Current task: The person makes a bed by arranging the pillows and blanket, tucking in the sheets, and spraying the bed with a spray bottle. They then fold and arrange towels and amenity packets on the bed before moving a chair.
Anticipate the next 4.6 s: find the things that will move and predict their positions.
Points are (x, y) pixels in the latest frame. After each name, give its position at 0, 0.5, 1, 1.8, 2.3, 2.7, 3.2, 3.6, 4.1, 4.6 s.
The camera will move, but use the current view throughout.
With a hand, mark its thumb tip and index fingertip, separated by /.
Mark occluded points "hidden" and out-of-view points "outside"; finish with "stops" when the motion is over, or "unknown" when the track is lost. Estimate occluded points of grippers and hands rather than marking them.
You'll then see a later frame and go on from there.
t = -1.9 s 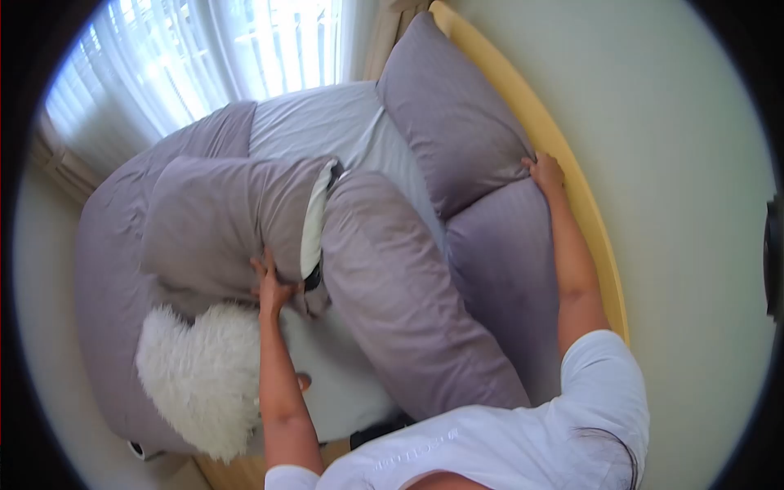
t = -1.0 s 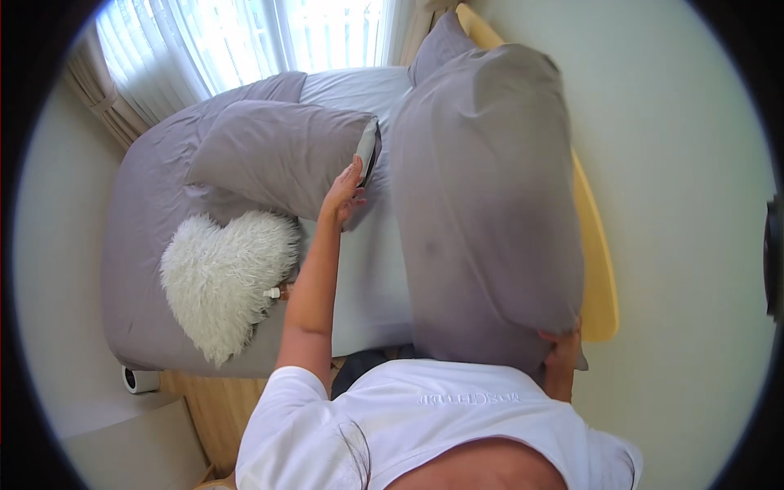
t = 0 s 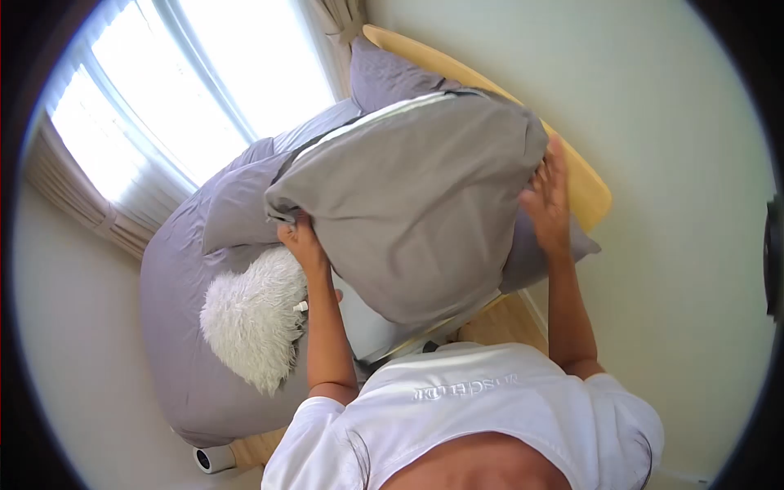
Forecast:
gray pillow: (414, 202) (428, 206) (416, 203) (423, 241) (399, 209) (359, 199) (431, 215) (441, 211) (439, 224) (438, 207)
dark gray striped pillow: (539, 251) (539, 251) (539, 251) (539, 251) (539, 251) (539, 251) (539, 251) (539, 251) (490, 145) (497, 153)
left hand: (295, 207)/(296, 201) (311, 222)/(298, 200) (263, 185)/(256, 196) (478, 193)/(447, 169) (401, 122)/(371, 138) (312, 101)/(314, 112) (363, 109)/(369, 106) (386, 110)/(389, 114) (407, 92)/(402, 93) (452, 87)/(437, 87)
right hand: (527, 181)/(548, 139) (600, 124)/(582, 121) (551, 119)/(550, 117) (473, 154)/(499, 158) (520, 105)/(523, 81) (477, 255)/(483, 239) (504, 237)/(515, 241) (482, 196)/(498, 200) (562, 220)/(572, 215) (525, 259)/(540, 252)

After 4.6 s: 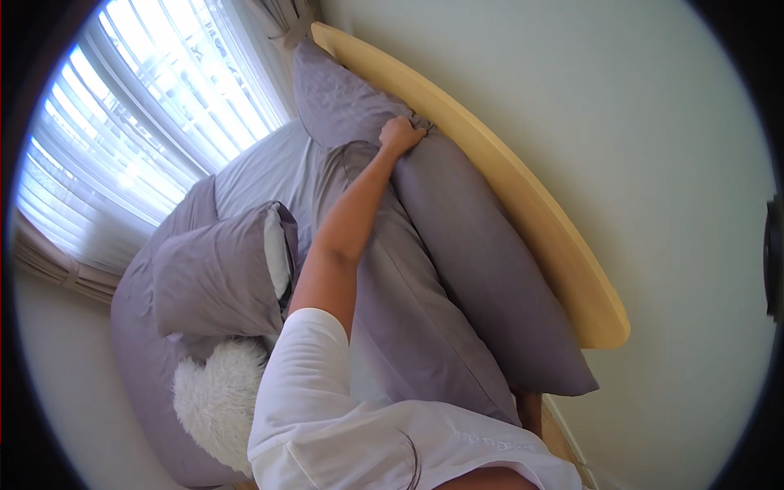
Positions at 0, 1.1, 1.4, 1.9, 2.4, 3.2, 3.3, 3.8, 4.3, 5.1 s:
gray pillow: (416, 300) (416, 300) (416, 300) (416, 300) (416, 300) (416, 283) (413, 284) (414, 308) (428, 325) (262, 454)
gray pillow: (224, 276) (224, 276) (224, 276) (224, 276) (224, 276) (224, 276) (224, 276) (224, 276) (224, 276) (188, 277)
dark gray striped pillow: (343, 100) (343, 100) (326, 101) (329, 104) (322, 112) stops
dark gray striped pillow: (490, 257) (500, 213) stops
left hand: (427, 131)/(404, 128) (326, 300)/(323, 293) (334, 298)/(328, 283) (341, 300)/(333, 285) (339, 299)/(332, 284) (331, 295)/(326, 282) (322, 288)/(318, 278) (365, 182)/(339, 169) (345, 141)/(344, 142) (186, 254)/(184, 243)
right hand: (511, 380)/(530, 362) (367, 112)/(368, 111) (309, 64)/(325, 62) (320, 49)/(332, 47) (321, 79)/(327, 56) (464, 321)/(479, 326) (482, 322)/(497, 331) (514, 407)/(537, 410) (526, 409)/(543, 414) (426, 447)/(431, 449)

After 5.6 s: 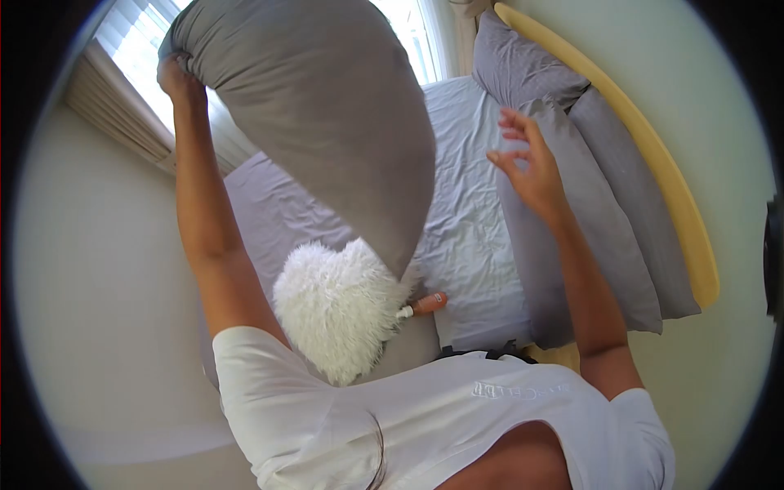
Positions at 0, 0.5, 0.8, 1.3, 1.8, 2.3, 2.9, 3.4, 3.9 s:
gray pillow: (325, 110) (438, 146) (393, 231) (400, 229) (407, 223) (422, 205) (455, 76) (485, 88) (482, 81)
left hand: (175, 44)/(184, 30) (517, 67)/(523, 68) (501, 258)/(506, 257) (416, 259)/(386, 252) (386, 232)/(382, 234) (341, 231)/(343, 227) (462, 250)/(447, 213) stops
right hand: (490, 161)/(505, 118) (360, 260)/(360, 254) (418, 336)/(407, 335) (494, 272)/(495, 282) (473, 271)/(468, 273) (485, 160)/(476, 174) (435, 11)/(444, 14) (480, 47)/(489, 49) (486, 43)/(494, 42)

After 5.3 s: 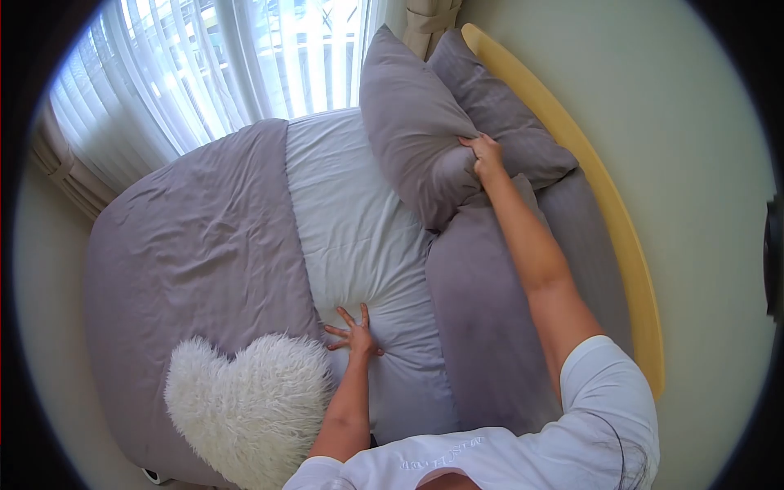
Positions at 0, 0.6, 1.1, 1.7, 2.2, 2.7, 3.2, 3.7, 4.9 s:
gray pillow: (419, 132) (432, 132) (461, 162) (499, 156) (477, 164) (462, 159) (451, 164) (457, 156) (428, 136)
left hand: (383, 353)/(363, 306) (384, 353)/(364, 306) (384, 353)/(363, 306) (435, 219)/(429, 214) (419, 233)/(422, 232) (417, 231)/(413, 232) (431, 244)/(429, 242) (431, 246)/(431, 233) (421, 261)/(428, 249)
right hand: (458, 136)/(466, 128) (479, 152)/(487, 146) (502, 182)/(508, 162) (524, 174)/(528, 169) (432, 214)/(429, 209) (432, 206)/(430, 200) (428, 199)/(424, 194) (434, 187)/(433, 187) (512, 189)/(526, 193)

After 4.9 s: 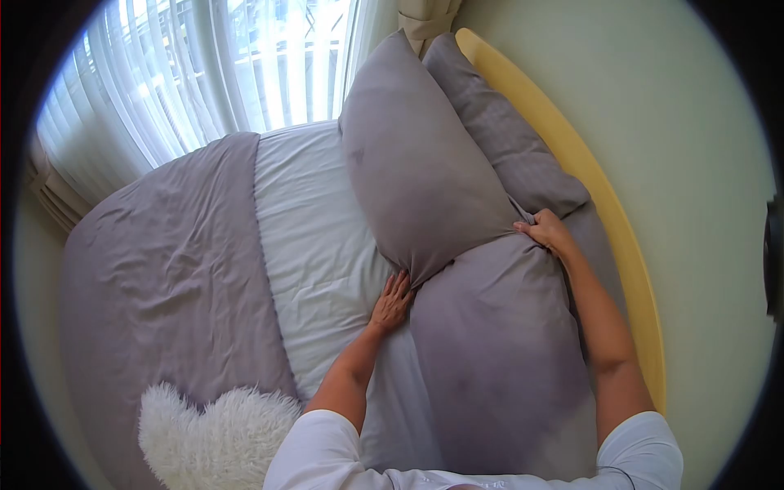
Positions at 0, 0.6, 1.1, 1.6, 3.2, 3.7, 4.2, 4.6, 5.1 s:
gray pillow: (500, 355) (500, 355) (500, 355) (497, 367) (542, 409) (549, 430) (556, 451) (531, 450) (531, 450)
gray pillow: (419, 165) (420, 192) (456, 216) (356, 148) stops
left hand: (406, 301)/(414, 287) (404, 295)/(405, 283) (415, 291)/(418, 276) (435, 270)/(438, 271) (548, 230)/(523, 227) unknown
right hand: (516, 224)/(531, 229) (517, 214)/(519, 208) (516, 206)/(516, 202) (535, 207)/(546, 197) (578, 447)/(615, 405) unknown

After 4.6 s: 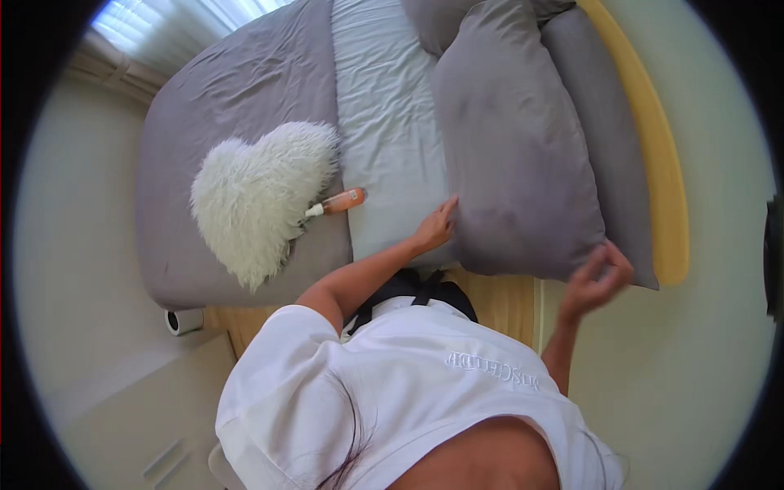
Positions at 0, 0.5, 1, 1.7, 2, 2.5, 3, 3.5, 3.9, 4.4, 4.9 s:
white fluffy heart cushion: (261, 200) (261, 200) (261, 200) (243, 165) (300, 52) (414, 39) (420, 38) stops
orange spray bottle: (339, 202) (339, 202) (339, 202) (339, 202) (339, 202) (339, 202) (339, 202) (339, 202) (339, 202) (353, 217) (216, 259)
gray blanket: (233, 122) (233, 122) (233, 122) (233, 122) (233, 122) (233, 122) (233, 122) (233, 122) (206, 207) (212, 203) (152, 272)
left hand: (454, 224)/(452, 200) (398, 262)/(401, 256) (308, 265)/(300, 257) (210, 230)/(217, 219) (255, 190)/(246, 179) (296, 216)/(281, 200) (293, 235)/(277, 219) (302, 281)/(288, 263) (293, 274)/(295, 269) (299, 277)/(300, 272) (229, 301)/(221, 289)
right hand: (588, 243)/(588, 247) (427, 251)/(426, 249) (384, 263)/(388, 266) (239, 122)/(253, 112) (285, 37)/(303, 17) (410, 23)/(451, 12) (417, 24)/(462, 20) (332, 239)/(354, 243) (338, 258)/(351, 253) (341, 227)/(326, 213) (187, 277)/(175, 235)

